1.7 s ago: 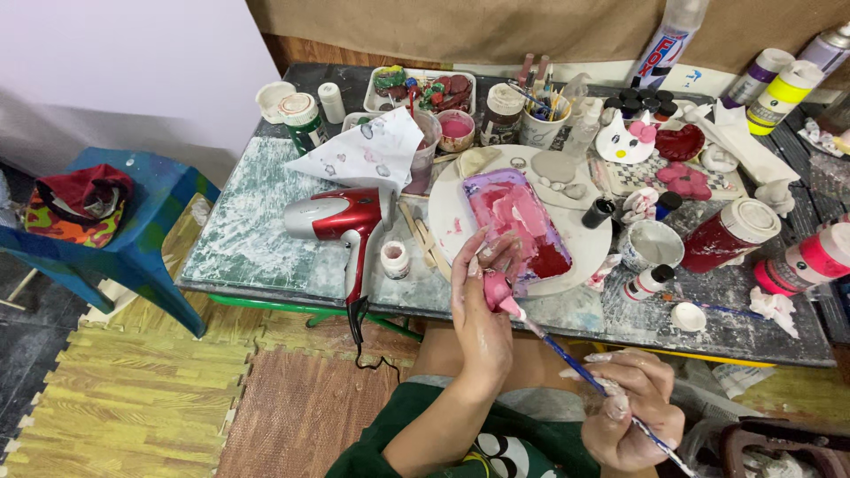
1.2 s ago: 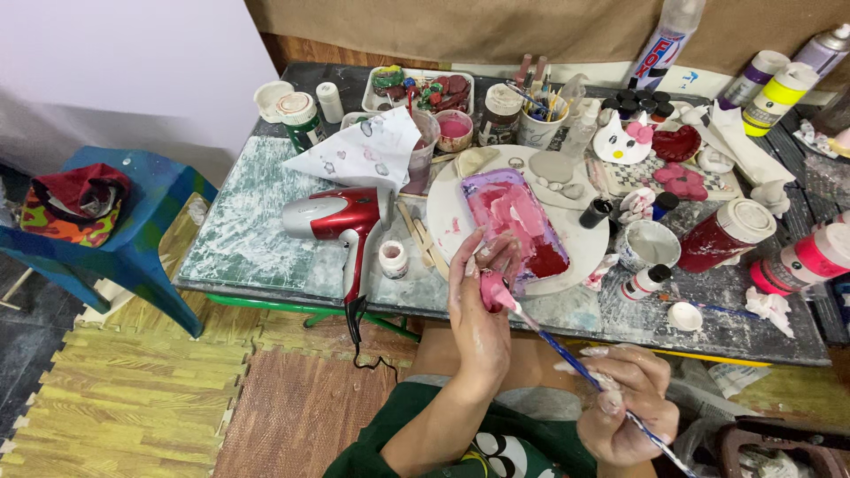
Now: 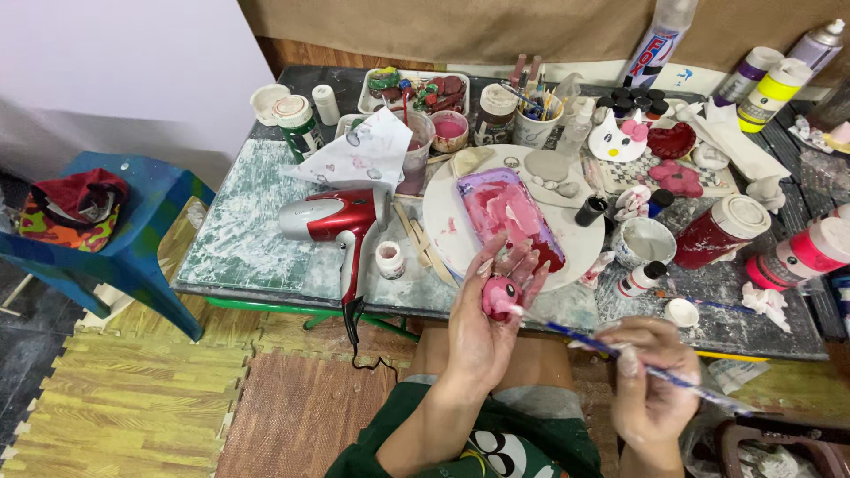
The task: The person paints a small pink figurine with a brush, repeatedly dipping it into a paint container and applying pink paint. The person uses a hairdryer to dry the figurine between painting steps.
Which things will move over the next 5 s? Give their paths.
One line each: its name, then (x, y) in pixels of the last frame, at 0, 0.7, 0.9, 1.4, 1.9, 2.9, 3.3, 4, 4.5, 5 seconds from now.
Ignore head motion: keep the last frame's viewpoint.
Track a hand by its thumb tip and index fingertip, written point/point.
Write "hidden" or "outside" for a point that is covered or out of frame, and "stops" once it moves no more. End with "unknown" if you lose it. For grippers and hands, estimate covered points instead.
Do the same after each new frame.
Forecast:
long blue paintbrush: (627, 357) (654, 362) (646, 372) (640, 383) (655, 398) (665, 368) (657, 361) (658, 356) (631, 388) (641, 398)
left hand: (481, 267)/(503, 237) (490, 271)/(513, 245) (499, 276)/(522, 250) (498, 274)/(522, 249) (491, 278)/(514, 247) (493, 274)/(516, 248) (496, 273)/(519, 248) (496, 273)/(522, 250) (492, 271)/(516, 247) (490, 275)/(514, 249)
right hand: (626, 354)/(645, 352) (651, 357)/(672, 355) (642, 362)/(659, 359) (641, 371)/(626, 363) (646, 372)/(614, 365) (668, 353)/(677, 356) (665, 342)/(667, 356) (666, 339)/(673, 348) (623, 375)/(608, 362) (632, 378)/(615, 365)

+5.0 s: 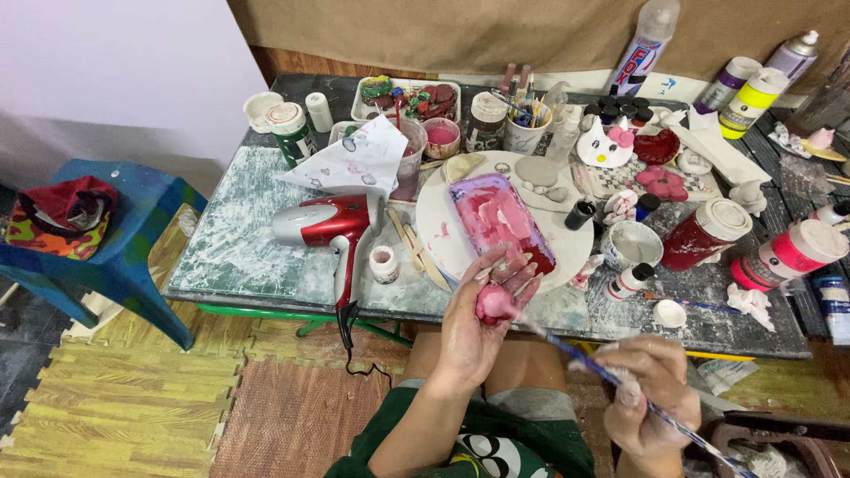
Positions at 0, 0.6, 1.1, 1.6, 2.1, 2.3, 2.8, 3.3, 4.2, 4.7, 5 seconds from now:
long blue paintbrush: (627, 392) (629, 352) (645, 350) (620, 360) (616, 360) (611, 389) (605, 373) (615, 362) (617, 367) (624, 382) (624, 387)
right hand: (619, 372)/(602, 361) (633, 333)/(636, 343) (648, 330)/(651, 339) (613, 346)/(621, 349) (617, 345)/(617, 342) (587, 363)/(577, 360) (599, 356)/(586, 349) (615, 349)/(626, 352) (623, 364)/(625, 362) (613, 364)/(595, 364) (612, 367)/(595, 360)

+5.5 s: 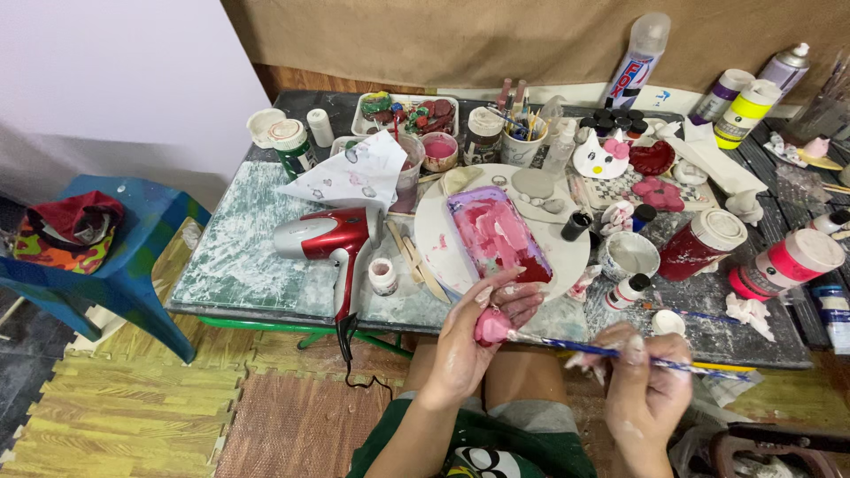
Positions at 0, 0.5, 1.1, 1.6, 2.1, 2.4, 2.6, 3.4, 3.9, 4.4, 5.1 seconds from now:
small pink figurine: (491, 327) (485, 324) (479, 318) (444, 307) (380, 307) (359, 311) (337, 319) (233, 354) (309, 324) (397, 305) (391, 314)
long blue paintbrush: (622, 355) (633, 368) (634, 376) (645, 323) (555, 267) (539, 273) stops
red and silver hair dryer: (333, 238) (333, 238) (333, 238) (333, 238) (333, 238) (333, 238) (333, 238) (310, 236) (525, 190) (554, 255) (491, 283)
left hand: (482, 290)/(517, 272) (476, 290)/(509, 270) (467, 289)/(497, 266) (426, 284)/(454, 257) (354, 286)/(374, 257) (333, 294)/(352, 263) (310, 303)/(328, 271) (195, 352)/(202, 316) (275, 314)/(289, 273) (372, 289)/(380, 253) (374, 297)/(379, 259)
right hand: (638, 342)/(638, 354) (640, 354)/(646, 361) (637, 365)/(636, 362) (662, 328)/(667, 330) (565, 279)/(572, 280) (545, 301)/(568, 269) (525, 315)/(531, 289) (322, 302)/(341, 252) (492, 276)/(450, 286) (542, 313)/(575, 285) (520, 328)/(552, 283)

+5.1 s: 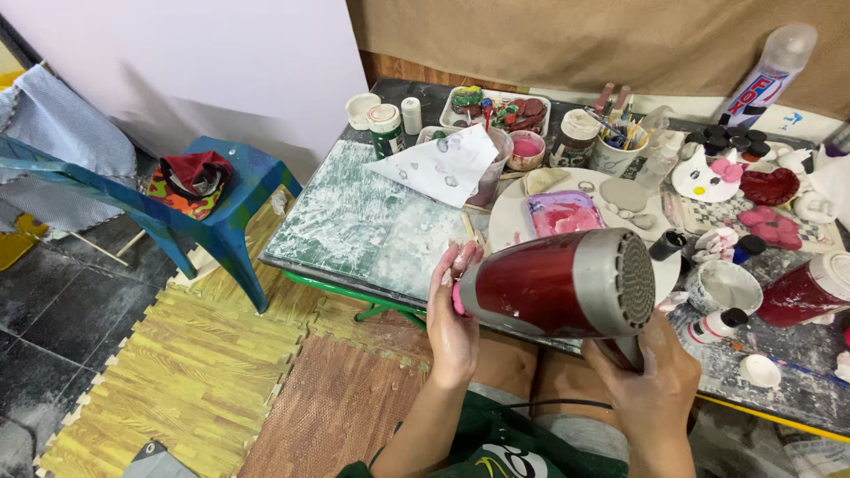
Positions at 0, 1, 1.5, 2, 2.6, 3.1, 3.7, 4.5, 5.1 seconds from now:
small pink figurine: (458, 299) (469, 298) (468, 301) (463, 303) (465, 302) (467, 302) (377, 296) (389, 297) (544, 306)
red and silver hair dryer: (564, 287) (631, 271) (616, 263) (568, 282) (545, 286) (611, 254) (488, 194) (395, 218) (395, 218)
left hand: (445, 280)/(455, 245) (449, 278)/(462, 247) (447, 283)/(458, 248) (447, 286)/(458, 251) (441, 284)/(452, 249) (444, 282)/(455, 247) (365, 278)/(367, 250) (371, 276)/(381, 245) (532, 283)/(566, 257)
right hand: (588, 337)/(634, 298) (610, 326)/(639, 305) (607, 320)/(635, 301) (595, 333)/(640, 299) (584, 336)/(619, 299) (612, 317)/(641, 295) (492, 283)/(510, 247) (445, 285)/(435, 259) (549, 339)/(603, 292)

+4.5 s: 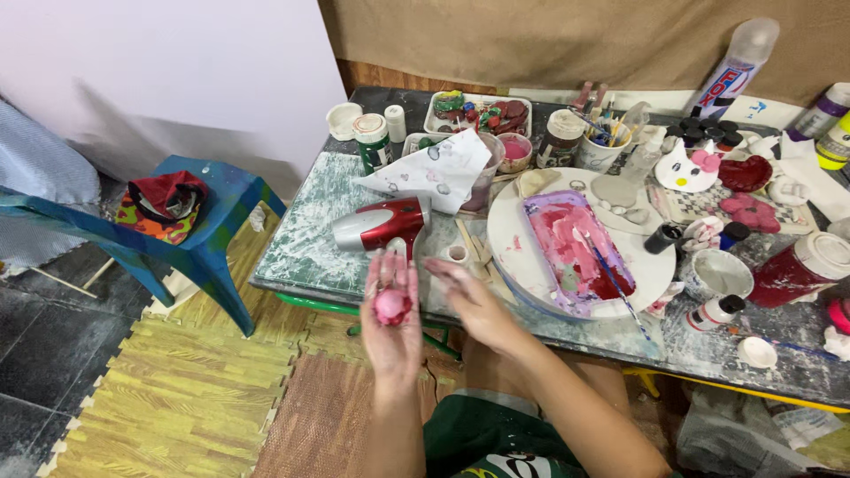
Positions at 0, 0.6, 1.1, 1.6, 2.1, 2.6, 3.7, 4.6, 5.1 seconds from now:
small pink figurine: (390, 307) (548, 306) (590, 316) (602, 327) (582, 322) (570, 310) (535, 292) (542, 300) (536, 299)
long blue paintbrush: (614, 284) (614, 284) (614, 284) (614, 284) (614, 284) (614, 284) (645, 281) (671, 345) (698, 325)
left hand: (371, 286)/(379, 254) (535, 283)/(567, 256) (566, 289)/(593, 257) (551, 294)/(582, 284) (548, 302)/(572, 308) (539, 299)/(561, 302) (514, 282)/(538, 281) (518, 288)/(545, 289) (512, 288)/(539, 287)
right hand: (446, 290)/(433, 264) (556, 339)/(608, 289) (571, 336)/(645, 317) (583, 347)/(669, 340) (571, 342)/(652, 322) (560, 338)/(627, 298) (659, 292)/(664, 284) (726, 360)/(727, 356) (759, 341)/(760, 340)

